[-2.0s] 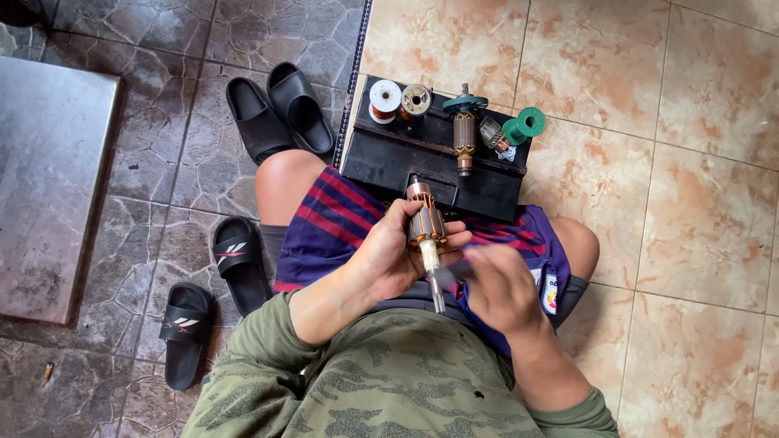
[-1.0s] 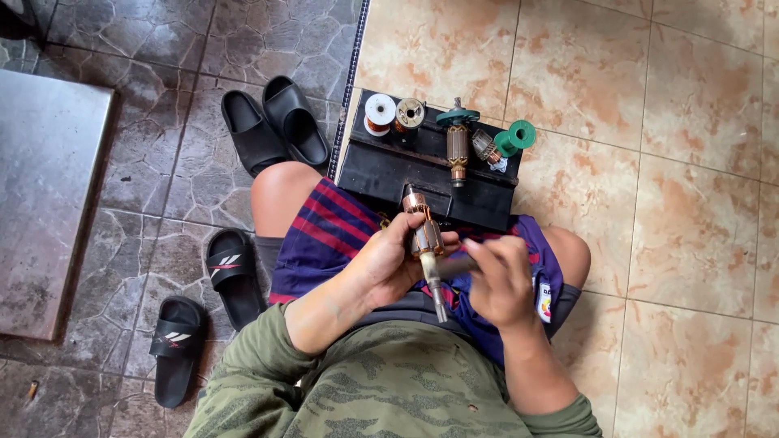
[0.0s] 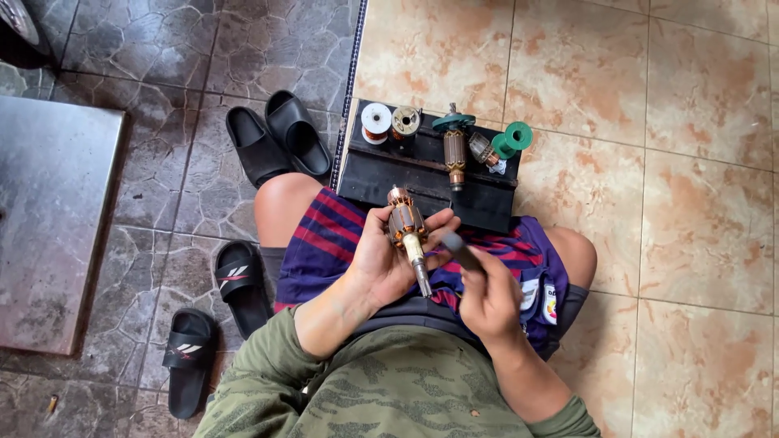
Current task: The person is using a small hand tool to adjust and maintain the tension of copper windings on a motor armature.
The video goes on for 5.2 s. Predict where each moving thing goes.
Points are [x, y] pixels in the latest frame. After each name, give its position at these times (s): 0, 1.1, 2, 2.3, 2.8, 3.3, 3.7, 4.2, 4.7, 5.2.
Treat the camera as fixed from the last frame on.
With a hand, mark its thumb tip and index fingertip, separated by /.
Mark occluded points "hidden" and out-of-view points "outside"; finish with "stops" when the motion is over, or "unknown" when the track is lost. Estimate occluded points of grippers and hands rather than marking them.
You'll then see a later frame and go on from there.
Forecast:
copper-wound armature with cream shaft sleeve: [407, 225] [423, 228] [435, 225] [444, 230] [449, 232] [438, 238] [419, 215] [417, 215] [420, 225] [422, 227]
thin hand tool with dark handle: [470, 263] [481, 274] [487, 205] [497, 199] [491, 193] [488, 176] [515, 280] [479, 250] [467, 254] [486, 228]
left hand: [387, 203]/[422, 209] [417, 205]/[432, 215] [432, 215]/[436, 217] [410, 208]/[411, 208] [444, 271]/[444, 222] [442, 258]/[436, 214] [428, 238]/[414, 194] [429, 238]/[414, 194] [427, 251]/[426, 208] [418, 242]/[425, 209]
right hand: [469, 266]/[472, 247] [479, 262]/[468, 253] [427, 242]/[468, 226] [437, 243]/[479, 222] [442, 248]/[477, 219] [505, 181]/[487, 201] [518, 284]/[493, 274] [476, 269]/[463, 260] [464, 252]/[460, 247] [504, 241]/[525, 224]

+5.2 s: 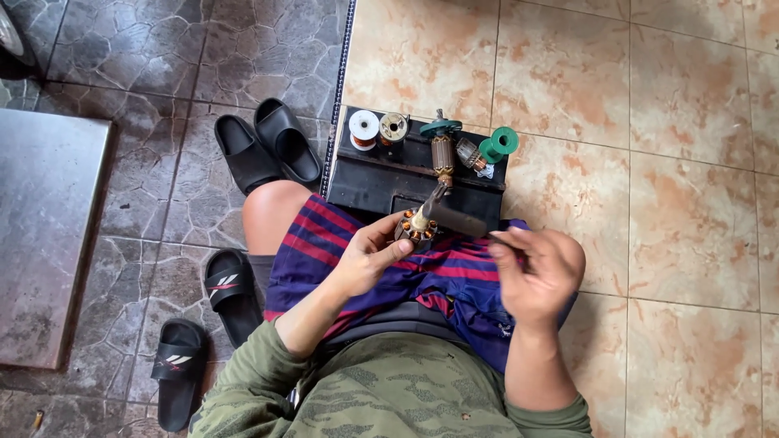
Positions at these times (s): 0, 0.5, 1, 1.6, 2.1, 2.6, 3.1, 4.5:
copper-wound armature with cream shaft sleeve: [415, 230] [409, 229] [405, 233] [405, 237] [407, 239] [400, 233] [394, 233] [405, 241]
thin hand tool with dark handle: [477, 229] [509, 192] [484, 224] [474, 212] [471, 226] [462, 220] [482, 210] [456, 232]
left hand: [411, 245]/[418, 213] [402, 233]/[418, 231] [409, 232]/[413, 249] [417, 242]/[409, 257] [418, 245]/[411, 258] [416, 236]/[407, 253] [407, 236]/[400, 256] [410, 239]/[405, 264]
right hand: [495, 242]/[515, 224] [546, 228]/[572, 219] [475, 214]/[473, 209] [460, 205]/[456, 201] [458, 220]/[456, 213] [450, 210]/[443, 206] [481, 207]/[469, 209] [445, 220]/[447, 222]

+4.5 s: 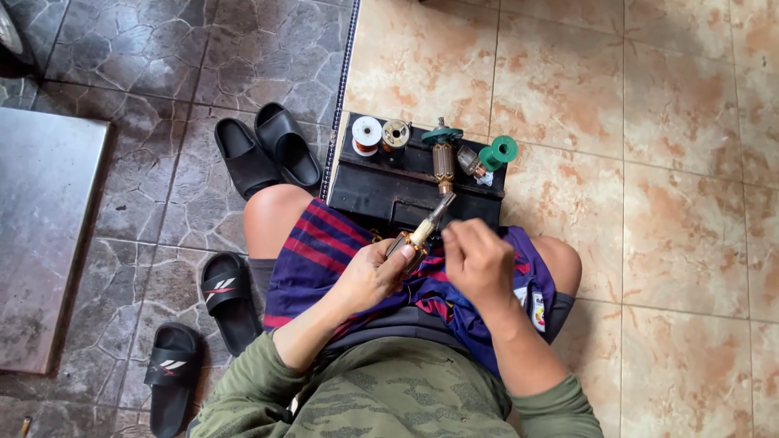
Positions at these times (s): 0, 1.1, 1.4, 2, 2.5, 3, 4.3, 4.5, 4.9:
copper-wound armature with cream shaft sleeve: [405, 249] [403, 255] [404, 242] [406, 221] [402, 210] [409, 211] [420, 209] [425, 204] [403, 193]
thin hand tool with dark handle: [455, 241] [477, 210] [487, 215] [450, 233] [453, 246] [474, 242] [468, 211] [464, 205] [481, 183]
left hand: [410, 248]/[405, 272] [405, 248]/[401, 278] [391, 222]/[414, 252] [390, 207]/[414, 221] [379, 208]/[423, 206] [388, 212]/[426, 200] [422, 202]/[431, 216] [436, 194]/[439, 212] [434, 207]/[406, 191]
right hand: [445, 229]/[447, 230] [476, 211]/[467, 212] [489, 212]/[474, 219] [428, 237]/[434, 234] [403, 257]/[439, 244] [431, 235]/[464, 241] [459, 204]/[449, 216] [450, 195]/[446, 208] [482, 180]/[471, 192]

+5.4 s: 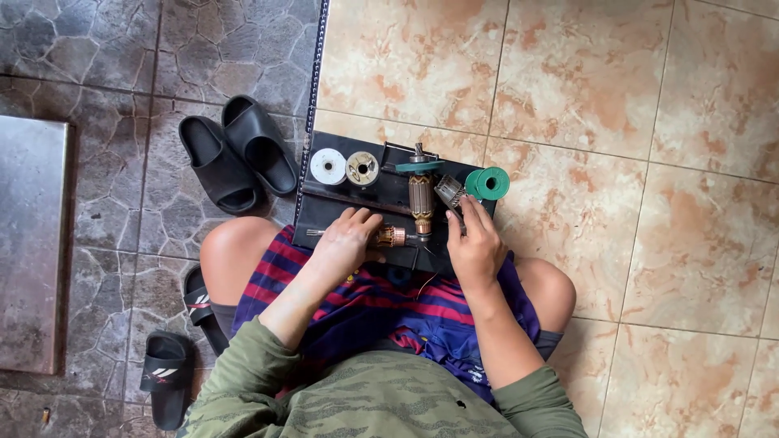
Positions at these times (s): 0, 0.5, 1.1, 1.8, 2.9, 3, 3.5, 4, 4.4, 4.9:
copper-wound armature with cream shaft sleeve: [370, 236] [374, 228] [378, 224] [379, 223] [382, 249] stops
thin hand tool with dark handle: [460, 223] [461, 221] [463, 233] [473, 262] [435, 313] [427, 317] [433, 346] [436, 365] stops
short silver-grey armature: [452, 192] [450, 190] [452, 200] [439, 234] [394, 298] [400, 311] [393, 330] [393, 351] [391, 356] [393, 363]
left hand: [379, 261]/[378, 226] [382, 250]/[385, 213] [384, 251]/[384, 206] [383, 223]/[382, 196] [398, 309]/[409, 294] [390, 306]/[410, 299] [410, 364]/[402, 333] [408, 384]/[407, 360] [412, 390]/[409, 367] [404, 397]/[417, 374]
right hand: [447, 212]/[460, 198] [449, 214]/[464, 191] [451, 221]/[464, 203] [451, 253]/[457, 229] [429, 313]/[426, 311] [420, 315]/[421, 312] [417, 343]/[430, 345] [433, 362]/[446, 365] [437, 365]/[448, 368] [436, 365]/[450, 372]

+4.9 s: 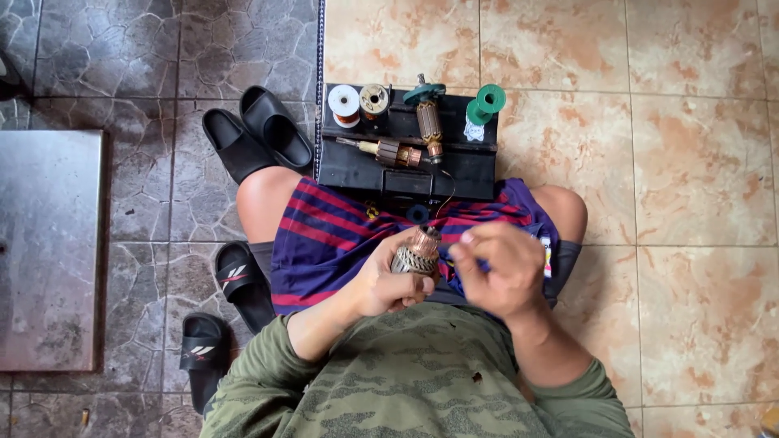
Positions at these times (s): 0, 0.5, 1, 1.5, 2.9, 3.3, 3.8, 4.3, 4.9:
thin hand tool with dark handle: [459, 245] [452, 252] [474, 236] [462, 233] [458, 242] [452, 246] [459, 252] [454, 254] [465, 235]
left hand: [430, 285]/[438, 258] [426, 284]/[434, 266] [419, 286]/[440, 256] [422, 261]/[433, 238] [389, 229]/[437, 229] [389, 230]/[436, 237] [395, 242]/[431, 238] [389, 249]/[432, 236] [408, 263]/[442, 249]
right hand: [454, 241]/[469, 252] [447, 250]/[460, 251] [468, 237]/[477, 238] [457, 232]/[471, 236] [454, 239]/[467, 242] [448, 243]/[458, 249] [454, 248]/[467, 255] [445, 249]/[455, 253] [452, 242]/[451, 234]

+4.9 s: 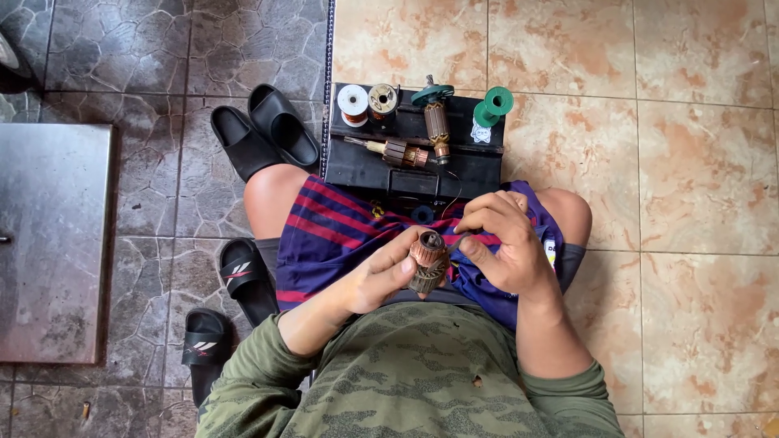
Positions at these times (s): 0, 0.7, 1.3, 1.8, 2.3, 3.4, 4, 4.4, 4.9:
short silver-grey armature: [428, 263] [416, 253] [410, 248] [410, 240] [411, 239] [409, 244] [413, 244] [404, 243] [403, 234]
left hand: [411, 261]/[445, 249] [436, 274]/[428, 248] [432, 269]/[424, 247] [437, 257]/[423, 231] [432, 256]/[422, 230] [428, 262]/[418, 246] [429, 268]/[425, 246] [422, 261]/[418, 238] [423, 255]/[414, 235]
right hand: [455, 242]/[454, 234] [441, 242]/[459, 231] [447, 235]/[466, 227] [436, 227]/[457, 225] [434, 225]/[455, 222] [425, 232]/[444, 228] [426, 237]/[442, 229] [440, 235]/[453, 238] [440, 218]/[467, 219]

